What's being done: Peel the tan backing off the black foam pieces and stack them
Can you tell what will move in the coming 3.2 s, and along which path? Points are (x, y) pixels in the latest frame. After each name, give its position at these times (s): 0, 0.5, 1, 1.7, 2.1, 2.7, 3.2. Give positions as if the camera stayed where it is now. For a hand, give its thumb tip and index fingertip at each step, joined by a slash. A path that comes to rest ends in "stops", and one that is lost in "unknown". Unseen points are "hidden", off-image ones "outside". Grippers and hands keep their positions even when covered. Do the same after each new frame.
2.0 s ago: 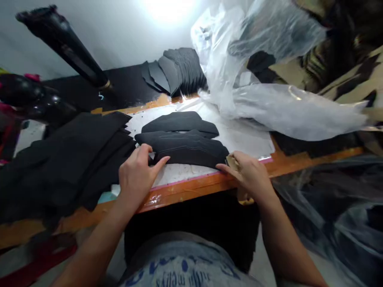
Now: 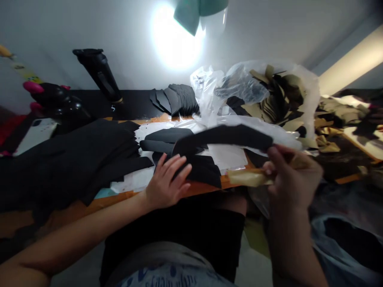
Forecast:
bunch of tan backing strips: (254, 177) (228, 228) (218, 257) (219, 218) (229, 203) (222, 187) (221, 186)
curved black foam piece: (224, 136) hidden hidden (183, 215) (205, 172) (203, 160) (203, 159)
left hand: (188, 186)/(193, 171) (211, 194)/(234, 186) (194, 212)/(203, 213) (193, 199)/(210, 175) (175, 177)/(172, 169) (175, 162)/(177, 160) (177, 161)/(180, 158)
right hand: (268, 148)/(275, 147) (224, 204)/(223, 197) (236, 200)/(225, 199) (205, 203)/(207, 200) (226, 184)/(229, 188) (215, 175)/(217, 180) (214, 174)/(216, 179)

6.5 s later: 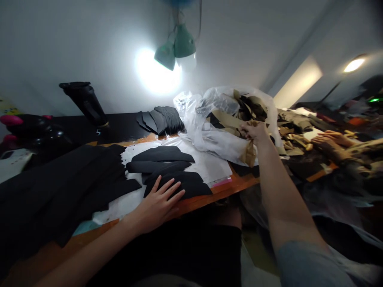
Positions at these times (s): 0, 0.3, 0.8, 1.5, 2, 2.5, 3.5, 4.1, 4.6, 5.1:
bunch of tan backing strips: (250, 150) (245, 164) (224, 225) (208, 265) (198, 248) (221, 232) (216, 204) (215, 198) (214, 192) (229, 176)
curved black foam piece: (230, 122) (221, 130) (200, 196) (191, 220) (179, 216) (154, 233) (184, 191) stops
left hand: (177, 206)/(186, 192) (187, 195)/(198, 185) (189, 195)/(201, 182) (184, 215)/(188, 216) (172, 208)/(175, 206) (171, 203)/(177, 199) (166, 197)/(160, 192) (164, 192)/(165, 189) (168, 195)/(166, 190) (165, 199)/(158, 193)
right hand: (236, 123)/(244, 125) (237, 137)/(238, 129) (209, 209)/(212, 209) (211, 208)/(206, 218) (204, 200)/(197, 203) (208, 218)/(205, 207) (208, 190)/(213, 195) (206, 187)/(210, 194) (203, 187)/(214, 195) (212, 173)/(222, 180)

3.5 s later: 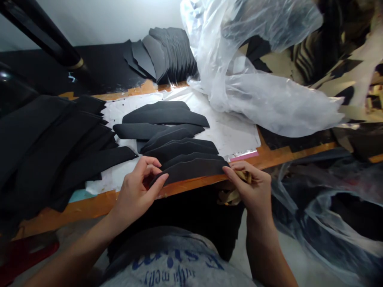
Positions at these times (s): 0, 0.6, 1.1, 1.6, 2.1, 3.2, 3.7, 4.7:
bunch of tan backing strips: (235, 187) (233, 177) (231, 167) (261, 152) (196, 187) (185, 192) (186, 195) (192, 198)
curved black foam piece: (191, 167) (192, 161) (193, 162) (189, 164) (183, 169) (187, 168) stops
left hand: (166, 174)/(160, 167) (166, 166)/(167, 162) (170, 169)/(169, 162) (167, 173)/(158, 165) (162, 186)/(159, 174) (166, 180)/(153, 168) (166, 182)/(154, 169) (156, 180)/(147, 166)
right hand: (225, 168)/(231, 175) (221, 161)/(225, 169) (216, 160)/(230, 170) (235, 146)/(246, 155) (179, 180)/(184, 180) (168, 185)/(166, 184) (163, 186)/(166, 185) (175, 179)/(177, 179)

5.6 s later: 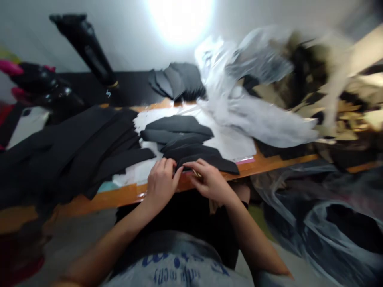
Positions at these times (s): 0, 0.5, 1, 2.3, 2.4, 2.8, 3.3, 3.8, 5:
bunch of tan backing strips: (211, 198) (309, 144) (309, 122) (221, 215) (215, 215) (216, 198) (225, 192) (234, 186) (227, 174)
curved black foam piece: (206, 162) (193, 152) stops
curved black foam piece: hidden (313, 109) (311, 78) (190, 206) (187, 208) (198, 165) (195, 166) (193, 159) (191, 153)
right hand: (190, 177)/(183, 167) (324, 118)/(321, 113) (309, 100)/(305, 96) (212, 173)/(212, 173) (207, 172)/(207, 174) (230, 157)/(225, 163) unknown

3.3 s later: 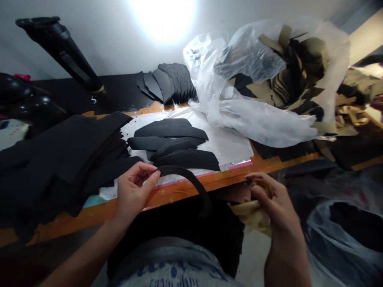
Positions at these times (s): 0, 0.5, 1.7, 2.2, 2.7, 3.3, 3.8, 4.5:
bunch of tan backing strips: (221, 203) (231, 196) (223, 180) (222, 180) (222, 179) (218, 192) (213, 184) (213, 183)
curved black foam piece: (187, 175) (185, 166) (184, 158) (186, 158) (185, 157) (177, 180) (175, 184) (175, 181)
left hand: (159, 172)/(156, 171) (159, 170)/(155, 171) (160, 163)/(156, 166) (163, 166)/(160, 168) (161, 160)/(158, 163) (153, 185)/(150, 188) (154, 195)/(153, 196) (154, 180)/(147, 182)

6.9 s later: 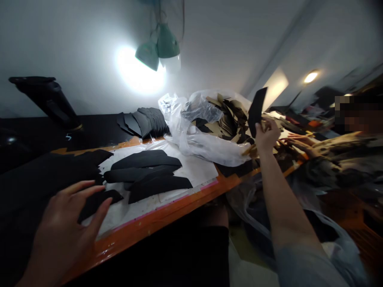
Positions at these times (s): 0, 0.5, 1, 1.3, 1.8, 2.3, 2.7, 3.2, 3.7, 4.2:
bunch of tan backing strips: (253, 148) (202, 226) (198, 245) (194, 256) (216, 248) (198, 230) (196, 199) (194, 201) (193, 201) (201, 195)
curved black foam piece: (256, 110) (162, 224) (171, 251) (173, 212) (128, 226) (173, 202) (164, 183) stops
right hand: (257, 125)/(259, 120) (186, 203)/(185, 196) (184, 229)/(193, 221) (201, 193)/(198, 197) (203, 217)/(201, 206) (199, 195)/(203, 198) (186, 181)/(191, 184) (185, 180)/(189, 186) (184, 181)/(190, 185) (186, 182)/(191, 179)

